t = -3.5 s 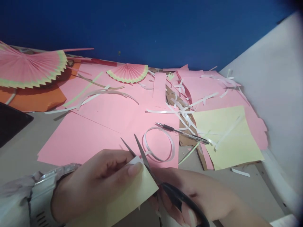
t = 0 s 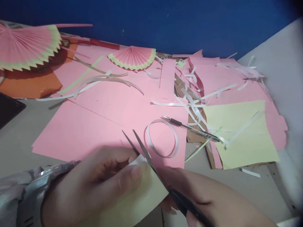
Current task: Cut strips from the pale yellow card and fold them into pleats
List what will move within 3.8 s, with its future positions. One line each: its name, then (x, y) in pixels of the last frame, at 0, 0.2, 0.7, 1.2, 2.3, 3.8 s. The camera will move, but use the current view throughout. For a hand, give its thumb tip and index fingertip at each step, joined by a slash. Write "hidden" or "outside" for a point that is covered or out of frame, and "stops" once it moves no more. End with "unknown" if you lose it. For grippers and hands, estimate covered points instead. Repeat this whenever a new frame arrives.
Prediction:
left hand: (134, 175)/(138, 186) (137, 180)/(142, 187) (140, 176)/(140, 186) (142, 166)/(141, 187) (140, 167)/(143, 182) (140, 168)/(139, 185)
right hand: outside/(164, 204) outside/(167, 203) outside/(167, 204) (176, 219)/(167, 205) (175, 213)/(165, 205) (164, 207)/(158, 206)

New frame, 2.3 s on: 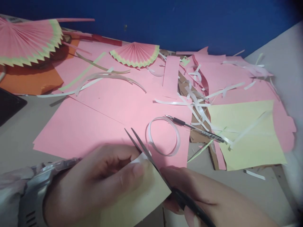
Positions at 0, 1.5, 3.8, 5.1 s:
black-handled scissors: (163, 178) (163, 178) (221, 145) (216, 105)
pale yellow card strip: (138, 199) (137, 199) outside (130, 184)
left hand: (143, 167)/(145, 183) (143, 168)/(141, 185) outside (144, 175)/(140, 174)
right hand: (178, 215)/(167, 206) (166, 208)/(160, 206) unknown

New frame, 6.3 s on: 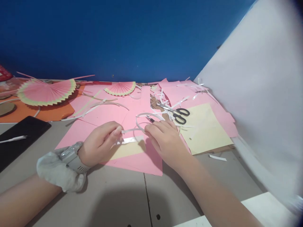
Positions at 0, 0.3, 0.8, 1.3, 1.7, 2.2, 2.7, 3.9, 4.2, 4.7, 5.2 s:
pale yellow card strip: (122, 150) (122, 150) (122, 150) (122, 150) (122, 150) (122, 150) (120, 150) (107, 150) (105, 153) (117, 158) (117, 154)
thin white tape roll: (145, 128) (144, 129) (142, 129) (144, 129) (144, 131) (141, 133) (137, 136) (148, 138) stops
short white tape piece: (133, 130) (131, 129) (131, 132) (135, 129) (132, 130) (128, 140) hidden (112, 156) (120, 150) (117, 150) (117, 151)
left hand: (121, 128)/(122, 138) (119, 127)/(120, 135) (121, 128)/(118, 137) (112, 118)/(106, 130) (100, 107)/(98, 109) (83, 119)/(77, 122) (117, 149)/(111, 153) (103, 160)/(106, 157) (83, 172)/(94, 146) (111, 191)/(117, 157) (113, 199)/(120, 160)
right hand: (153, 131)/(145, 132) (151, 131)/(145, 132) (151, 134)/(144, 135) (151, 131)/(146, 132) (149, 132)/(144, 134) (137, 143)/(140, 144) (136, 145)/(138, 147) (117, 155)/(119, 159) (123, 147)/(124, 152) (124, 145)/(126, 152) (117, 150)/(119, 156)

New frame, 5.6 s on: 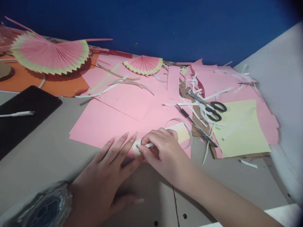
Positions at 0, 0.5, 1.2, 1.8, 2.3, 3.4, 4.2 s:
left hand: (141, 194)/(146, 153) (139, 197)/(145, 155) (141, 200)/(145, 154) (141, 196)/(147, 154) (140, 193)/(141, 153) (138, 190)/(136, 152) (138, 191)/(138, 153)

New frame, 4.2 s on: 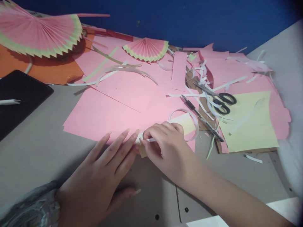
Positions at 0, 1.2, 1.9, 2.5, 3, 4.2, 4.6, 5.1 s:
left hand: (139, 186)/(139, 147) (139, 186)/(137, 148) (142, 185)/(142, 143) (143, 186)/(142, 143) (143, 187)/(141, 144) (143, 193)/(144, 145) (144, 194)/(144, 145) (146, 195)/(144, 143)
right hand: (148, 140)/(147, 144) (147, 139)/(147, 144) (151, 140)/(148, 145) (151, 138)/(153, 141) (150, 136)/(154, 141) (150, 135)/(152, 140) stops

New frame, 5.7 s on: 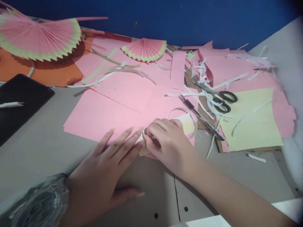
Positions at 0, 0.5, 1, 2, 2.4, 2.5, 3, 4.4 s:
left hand: (144, 188)/(144, 141) (143, 189)/(143, 142) (142, 187)/(144, 142) (141, 186)/(147, 146) (140, 185)/(148, 144) (140, 185)/(148, 144) (142, 188)/(147, 143) (121, 195)/(132, 152)
right hand: (148, 134)/(149, 138) (148, 133)/(149, 138) (161, 130)/(160, 137) (154, 133)/(162, 140) (155, 133)/(159, 139) (155, 134)/(159, 139) (156, 133)/(158, 139) (152, 133)/(155, 139)

